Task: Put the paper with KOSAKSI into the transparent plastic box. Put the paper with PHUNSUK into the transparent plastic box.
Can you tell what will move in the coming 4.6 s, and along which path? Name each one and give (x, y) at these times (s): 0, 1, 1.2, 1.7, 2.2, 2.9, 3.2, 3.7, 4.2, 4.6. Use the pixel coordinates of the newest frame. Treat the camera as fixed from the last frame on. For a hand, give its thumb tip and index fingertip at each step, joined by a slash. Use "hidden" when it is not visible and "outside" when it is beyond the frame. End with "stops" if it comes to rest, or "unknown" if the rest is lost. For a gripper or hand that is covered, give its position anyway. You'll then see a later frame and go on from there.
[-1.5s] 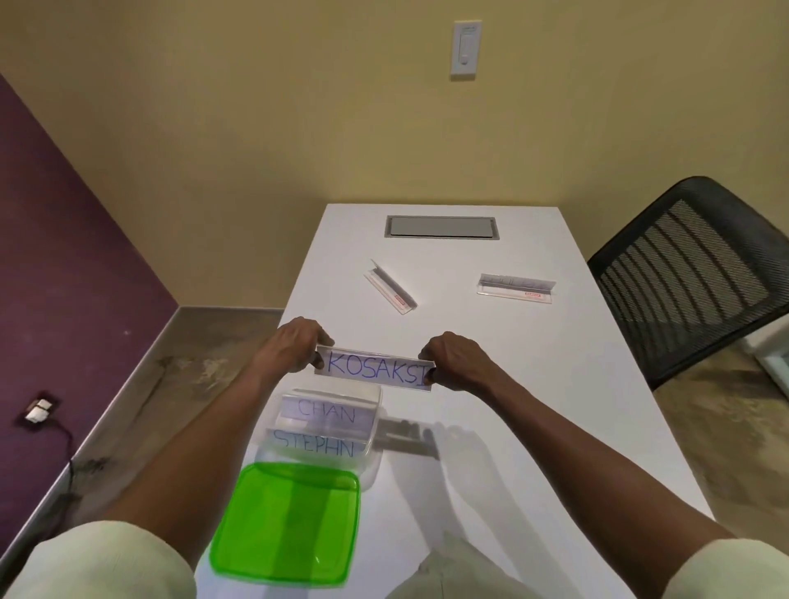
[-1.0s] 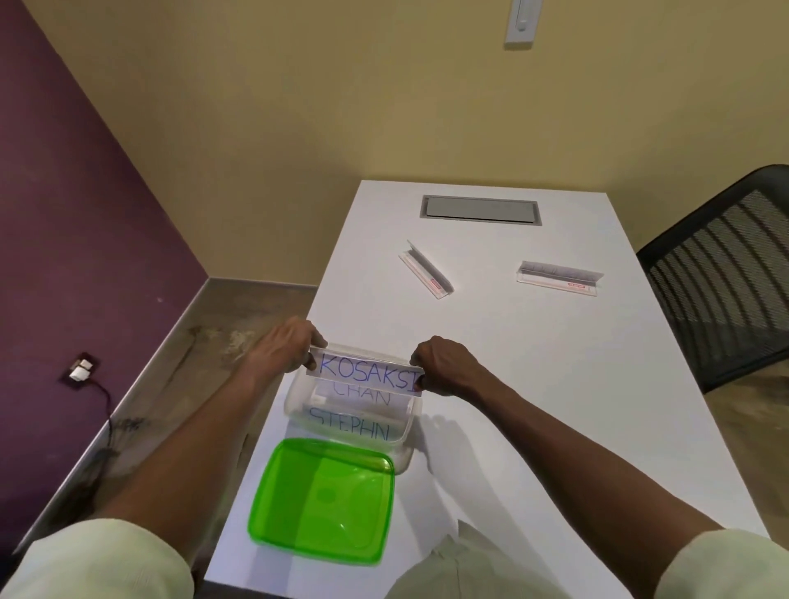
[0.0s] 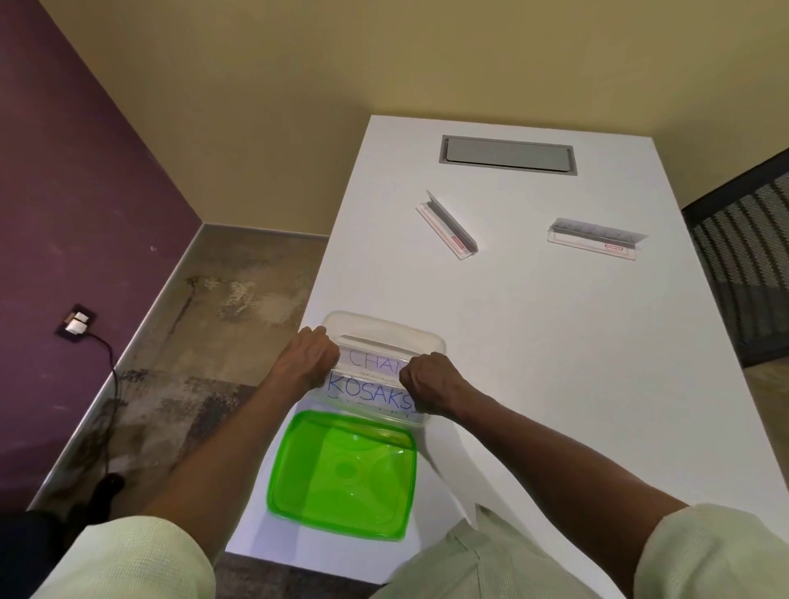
left hand: (316, 371)/(326, 359) (319, 374)/(326, 368) (318, 373)/(324, 369) (340, 368)/(338, 348) (386, 333)/(395, 343) (477, 309)/(486, 310) (498, 299)/(507, 301) (532, 266)/(535, 276) (534, 238)/(546, 236) (538, 222)/(548, 223)
right hand: (418, 382)/(414, 375) (411, 384)/(412, 386) (410, 382)/(411, 385) (423, 377)/(424, 383) (504, 375)/(508, 373) (605, 366)/(619, 355) (620, 349)/(636, 346) (638, 307)/(638, 312) (650, 276)/(650, 285) (665, 260)/(664, 262)

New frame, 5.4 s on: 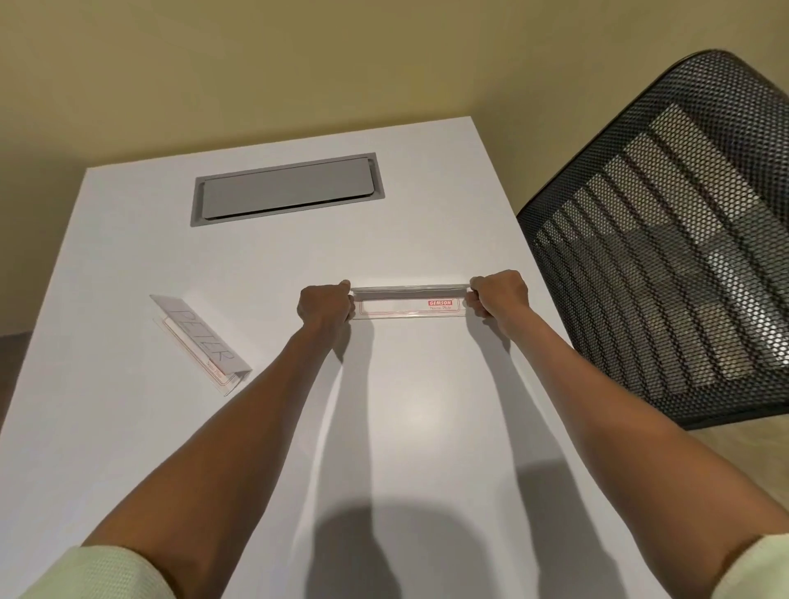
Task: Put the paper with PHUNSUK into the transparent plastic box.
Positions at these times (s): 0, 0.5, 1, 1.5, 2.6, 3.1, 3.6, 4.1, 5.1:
PHUNSUK name card: (409, 301) (412, 305) (408, 316) (396, 339) (398, 369) (396, 371) (400, 369) (399, 371) (309, 462)
left hand: (346, 291)/(346, 297) (355, 298)/(355, 299) (340, 330)/(345, 329) (330, 362)/(330, 358) (329, 396)/(327, 405) (319, 386)/(324, 359) (339, 382)/(346, 350) (330, 366)/(347, 349) (187, 462)/(220, 420)
right hand: (477, 290)/(472, 296) (479, 293)/(471, 300) (483, 327)/(479, 324) (467, 358)/(466, 347) (462, 379)/(461, 370) (471, 370)/(471, 338) (463, 371)/(453, 336) (480, 380)/(464, 357) (408, 438)/(396, 403)

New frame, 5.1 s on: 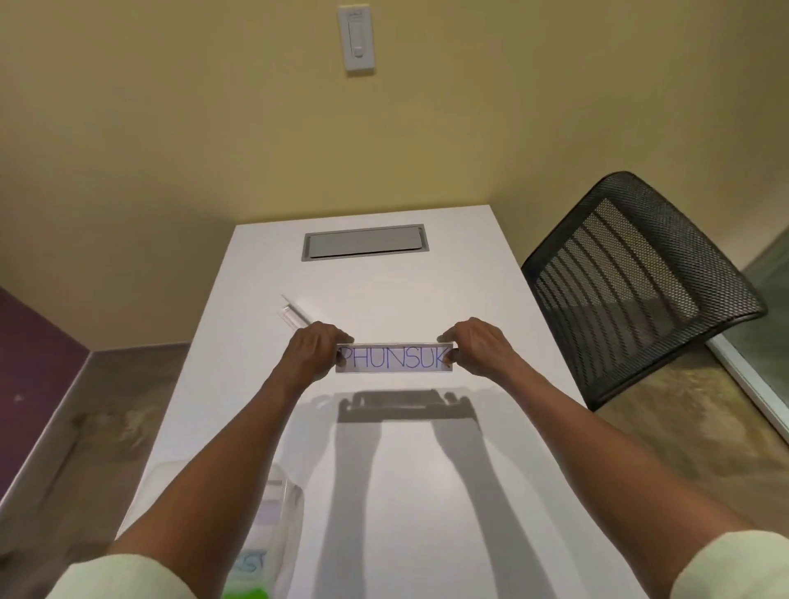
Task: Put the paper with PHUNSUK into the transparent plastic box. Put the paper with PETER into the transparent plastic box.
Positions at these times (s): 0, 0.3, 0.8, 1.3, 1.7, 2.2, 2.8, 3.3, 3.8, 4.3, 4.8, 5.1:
PHUNSUK name card: (394, 357) (356, 384) (274, 445) (214, 486) (215, 505) (217, 512) (223, 512) stops
left hand: (334, 349)/(348, 335) (282, 386)/(295, 381) (186, 454)/(208, 429) (122, 503)/(146, 476) (143, 499)/(163, 479) (126, 536)/(143, 532) (135, 540)/(148, 530) (143, 526)/(153, 523) (165, 472)/(177, 472) (189, 424)/(206, 427) (217, 390)/(232, 389) (223, 369)/(239, 369)
right hand: (447, 352)/(441, 336) (412, 382)/(406, 366) (333, 449)/(334, 440) (265, 493)/(274, 481) (261, 501)/(267, 493) (270, 498)/(263, 512) (271, 499)/(263, 513) (271, 503)/(265, 516) (264, 494)/(254, 504) (296, 461)/(295, 475) (351, 432)/(354, 441) (358, 404)/(358, 410)

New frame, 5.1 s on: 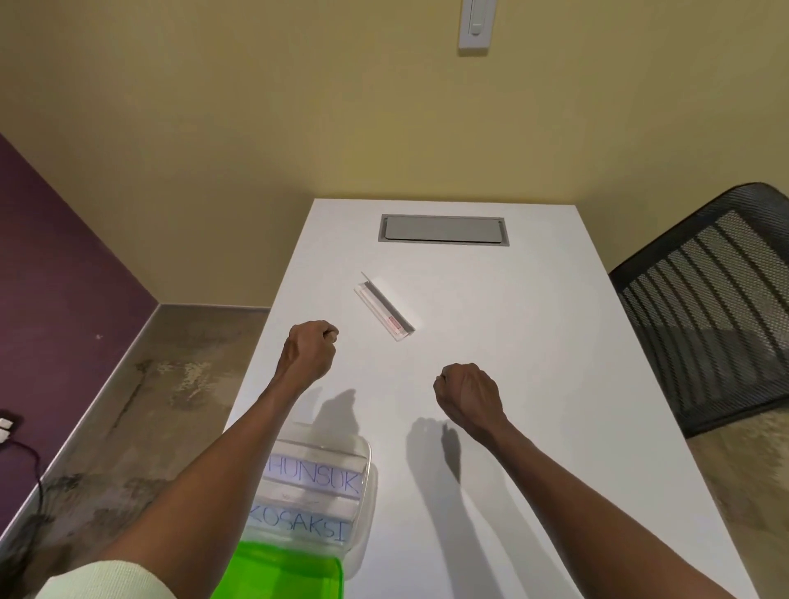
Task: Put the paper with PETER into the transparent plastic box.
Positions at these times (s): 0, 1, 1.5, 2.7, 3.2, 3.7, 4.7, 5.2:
PETER name card: (385, 308) (385, 308) (385, 305) (405, 316) (443, 330) (464, 366) (464, 385) (466, 385)
left hand: (323, 333)/(335, 335) (343, 270)/(354, 270) (353, 266)/(357, 271) (363, 294)/(363, 302) (397, 325)/(393, 322) (413, 371)/(412, 368) (414, 396)/(414, 405) (409, 391)/(416, 387)
right hand: (454, 387)/(459, 393) (422, 337)/(423, 333) (411, 320)/(409, 325) (446, 338)/(441, 342) (493, 356)/(494, 354) (519, 380)/(521, 386) (519, 402)/(534, 407) (532, 399)/(526, 399)

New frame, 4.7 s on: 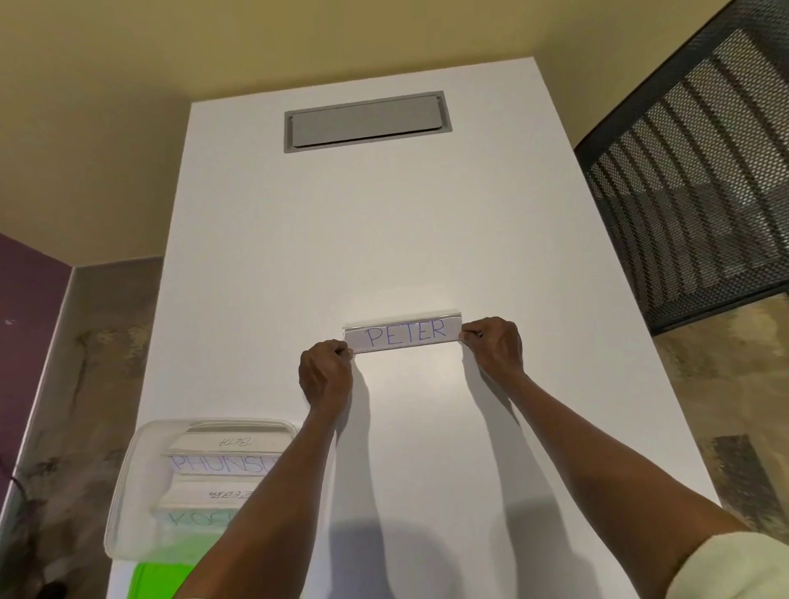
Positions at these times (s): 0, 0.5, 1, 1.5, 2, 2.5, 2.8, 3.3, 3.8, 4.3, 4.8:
PETER name card: (403, 332) (403, 334) (408, 334) (408, 332) (406, 333) (405, 333) (380, 352) (291, 425) (181, 513) (163, 557) (164, 573)
left hand: (347, 355)/(346, 368) (337, 355)/(342, 350) (344, 372)/(350, 335) (340, 369)/(348, 347) (336, 356)/(348, 352) (342, 327)/(349, 324) (306, 346)/(318, 335) (213, 398)/(234, 365) (115, 475)/(139, 441) (122, 520)/(140, 483) (123, 570)/(127, 546)
right hand: (469, 340)/(486, 345) (484, 335)/(476, 336) (471, 329)/(457, 297) (457, 332)/(446, 304) (465, 328)/(448, 312) (480, 346)/(466, 328) (471, 362)/(453, 337) (389, 404)/(384, 386) (290, 478)/(290, 455) (259, 509)/(258, 484) (270, 521)/(264, 520)

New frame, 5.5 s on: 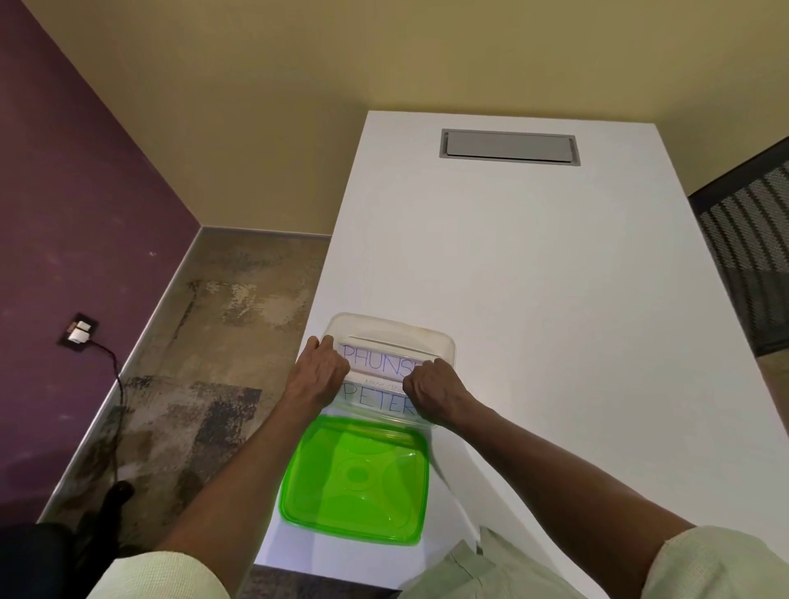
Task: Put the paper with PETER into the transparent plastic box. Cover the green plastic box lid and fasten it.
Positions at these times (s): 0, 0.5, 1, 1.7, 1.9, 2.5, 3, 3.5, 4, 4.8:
PETER name card: (377, 398) (553, 324) stops
transparent plastic box: (385, 371) (385, 371) (385, 371) (387, 369) (408, 357) (534, 309) (554, 300) (547, 302) (565, 304) (559, 311)
left hand: (326, 373)/(333, 375) (339, 328)/(342, 330) (304, 347)/(313, 362) (319, 350)/(315, 348) (338, 340)/(336, 338) (460, 299)/(469, 297) (485, 297)/(498, 290) (479, 297)/(481, 289) (419, 332)/(426, 326) (313, 424)/(289, 418)
right hand: (429, 401)/(430, 401) (432, 356)/(435, 367) (459, 363)/(469, 364) (457, 377)/(465, 387) (483, 364)/(492, 376) (609, 313)/(626, 321) (624, 304)/(641, 309) (622, 296)/(626, 293) (615, 301)/(609, 286) (460, 449)/(465, 450)

